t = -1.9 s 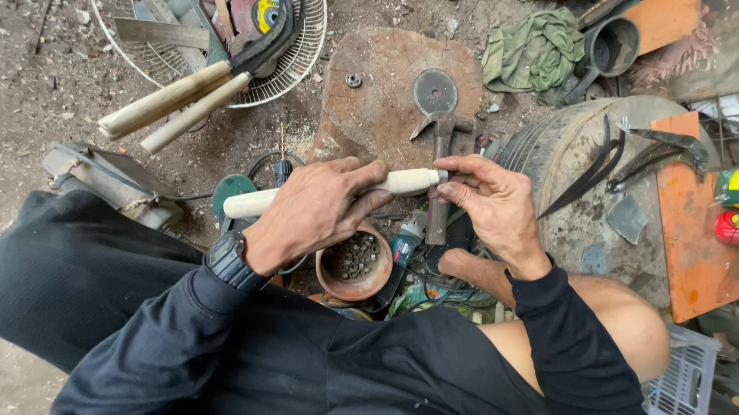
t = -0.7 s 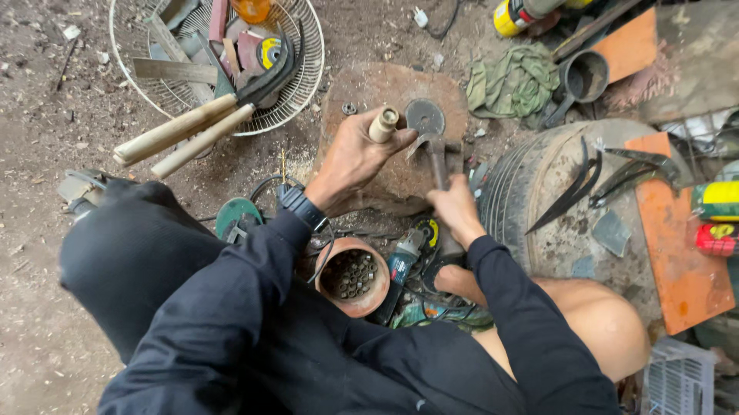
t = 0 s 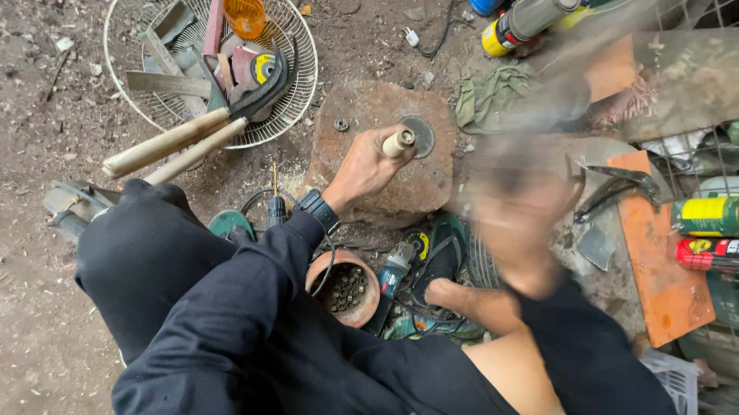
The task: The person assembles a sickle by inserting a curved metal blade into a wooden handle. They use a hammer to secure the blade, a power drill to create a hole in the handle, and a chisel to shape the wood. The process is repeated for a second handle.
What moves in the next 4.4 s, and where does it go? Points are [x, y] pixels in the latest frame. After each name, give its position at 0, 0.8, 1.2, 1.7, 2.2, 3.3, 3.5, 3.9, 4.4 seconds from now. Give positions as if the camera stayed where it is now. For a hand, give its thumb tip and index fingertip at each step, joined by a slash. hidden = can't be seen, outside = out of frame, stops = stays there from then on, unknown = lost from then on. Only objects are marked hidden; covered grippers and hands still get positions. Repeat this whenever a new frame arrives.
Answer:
pale wooden handle with metal ferrule: [394, 145] [388, 151] [393, 143] [390, 142] [373, 167] [396, 145] [398, 149] [402, 145] [399, 133]
claw hammer: [517, 161] [452, 165] [448, 159] [442, 161] [495, 176] [467, 154] [515, 149] [500, 148] [475, 155]
left hand: [412, 154]/[410, 150] [406, 158]/[410, 155] [411, 155]/[407, 154] [406, 152]/[414, 145] [410, 136]/[395, 129] [419, 158]/[418, 164] [421, 158]/[411, 164] [424, 152]/[415, 157] [418, 144]/[417, 122]
right hand: [466, 169]/[473, 156] [453, 182]/[465, 165] [459, 178]/[457, 168] [448, 165]/[474, 141] [461, 177]/[477, 172] [453, 164]/[468, 141] [471, 148]/[490, 117] [469, 154]/[493, 139] [451, 168]/[461, 147]

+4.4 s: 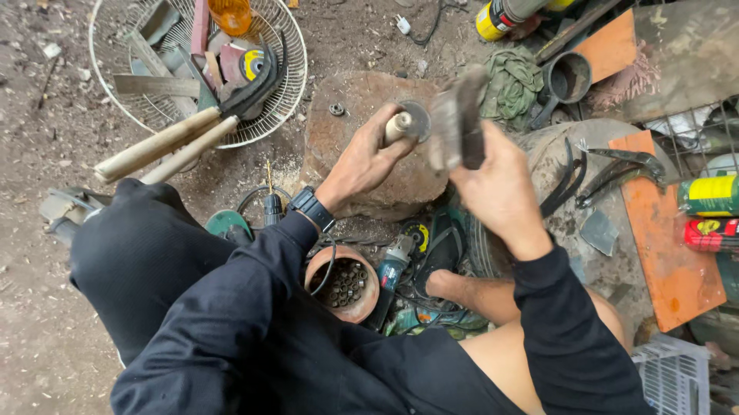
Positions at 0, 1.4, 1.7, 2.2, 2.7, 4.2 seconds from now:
pale wooden handle with metal ferrule: [395, 128] [384, 160] [395, 128] [400, 142] [383, 154] [401, 129]
claw hammer: [471, 148] [488, 183] [490, 162] [454, 156] [494, 175] [494, 146]
left hand: [414, 139]/[413, 116] [420, 115]/[415, 114] [430, 135]/[428, 140] [418, 155]/[425, 148] [413, 122]/[410, 122] [430, 136]/[420, 137]
right hand: [448, 161]/[456, 139] [450, 169]/[466, 162] [453, 158]/[472, 143] [438, 163]/[450, 137] [455, 168]/[466, 159] [474, 142]/[497, 127]

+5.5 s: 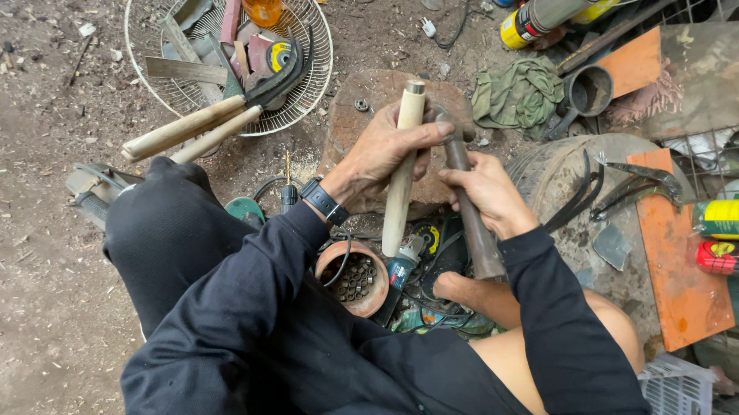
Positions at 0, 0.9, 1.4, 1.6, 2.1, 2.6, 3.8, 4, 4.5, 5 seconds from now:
pale wooden handle with metal ferrule: [403, 168] [396, 169] [435, 125] [411, 149] [289, 137] [289, 137] [238, 52] [237, 48] [256, 62] [269, 65]
claw hammer: [464, 187] [437, 203] [437, 188] stops
teal power drill: [290, 202] [290, 202] [290, 202] [290, 202] [302, 239] [307, 236] [423, 242] [420, 242] [396, 249] [405, 245]
left hand: [442, 130]/[432, 119] [388, 87]/[429, 108] [440, 128]/[446, 102] [384, 105]/[397, 101] [254, 96]/[272, 101] [259, 102]/[280, 106] [218, 12]/[231, 22] outside/[235, 17] [241, 1]/[240, 5] [261, 19]/[266, 31]
right hand: [441, 172]/[443, 165] [423, 200]/[444, 184] [398, 179]/[410, 140] [384, 158]/[396, 129] [312, 229]/[314, 211] [319, 263]/[310, 230] [413, 276]/[405, 263] [411, 276]/[412, 255] [406, 277]/[409, 224] [405, 275]/[409, 224]

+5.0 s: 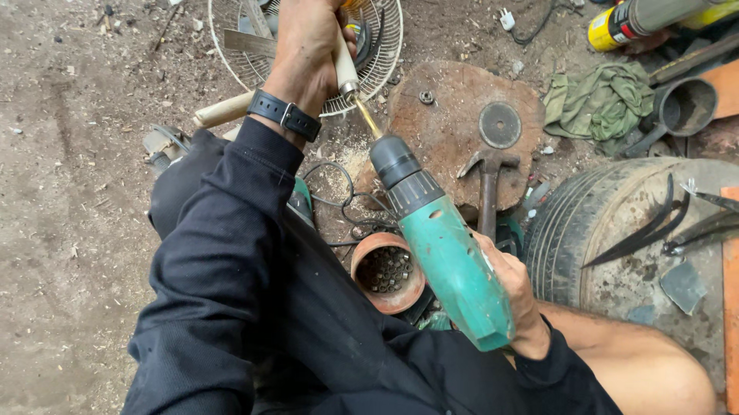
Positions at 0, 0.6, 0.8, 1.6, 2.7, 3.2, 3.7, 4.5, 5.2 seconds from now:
pale wooden handle with metal ferrule: [336, 44] [337, 47] [339, 52] [353, 60] [349, 54] [353, 50] [342, 42] [436, 48] [439, 54]
teal power drill: [447, 251] [429, 252] [428, 256] [463, 255] [458, 251] [479, 243] [529, 261] [570, 231] [576, 231]
left hand: outside/[339, 8] [332, 7]/outside [336, 4]/outside [367, 21]/[353, 15] [362, 22]/outside [368, 15]/[341, 2] outside [419, 89]/[423, 52] [437, 97]/[433, 68]
right hand: [442, 283]/[456, 230] [431, 288]/[448, 224] [432, 298]/[447, 227] [453, 296]/[461, 251] [455, 295]/[462, 256] [449, 290]/[446, 267] [488, 298]/[500, 246] [516, 266]/[530, 230] [522, 263]/[541, 230]

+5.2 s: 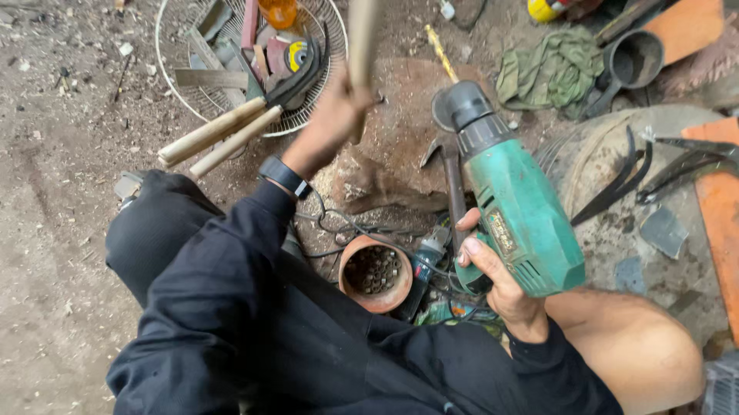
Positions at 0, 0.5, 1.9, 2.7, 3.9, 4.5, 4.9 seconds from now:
pale wooden handle with metal ferrule: [363, 58] [260, 46] [274, 66] [257, 62] [256, 60] [277, 75] [280, 78]
teal power drill: [514, 199] [461, 250] [439, 247] [430, 241] [452, 250] [423, 249] [425, 254]
left hand: [371, 99]/[362, 72] [245, 14]/[255, 14] [267, 17]/[248, 14] [245, 18]/[227, 28] [231, 12]/[244, 23] [275, 29]/[246, 30] [275, 26]/[271, 34]
right hand: [473, 241]/[485, 205] [426, 318]/[413, 306] [431, 278]/[423, 267] [427, 282]/[408, 281] [437, 292]/[429, 279] [422, 291]/[422, 266] [421, 286]/[421, 266]

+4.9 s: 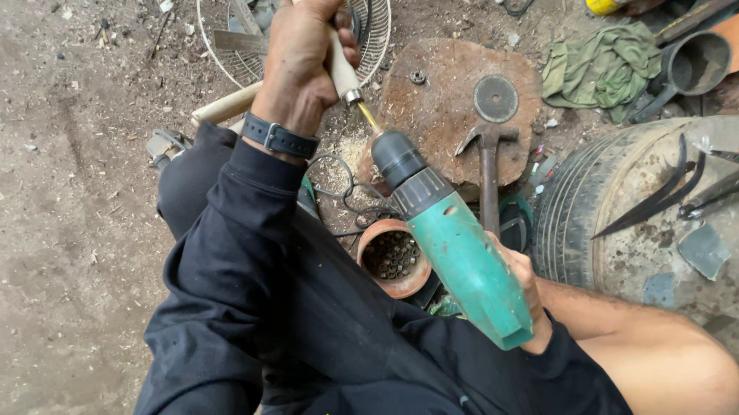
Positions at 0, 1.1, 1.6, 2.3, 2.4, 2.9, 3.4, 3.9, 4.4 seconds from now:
pale wooden handle with metal ferrule: [333, 48] [345, 47] [345, 51] [340, 53] [338, 44] [320, 35] [339, 51] [319, 42] [382, 37]
teal power drill: [460, 248] [477, 237] [474, 238] [483, 234] [492, 230] [533, 239] [492, 250] [517, 250] [523, 217]
left hand: outside outside/[342, 7] [346, 4]/[326, 5] [344, 9]/outside outside outside outside/[331, 12] [303, 2]/[321, 5] [406, 62]/[389, 48]
right hand: [452, 280]/[455, 259] [452, 281]/[443, 276] [445, 281]/[441, 270] [453, 277]/[451, 253] [460, 279]/[460, 247] [487, 282]/[506, 222] [460, 290]/[461, 265] [477, 288]/[480, 251] [486, 252]/[493, 227]

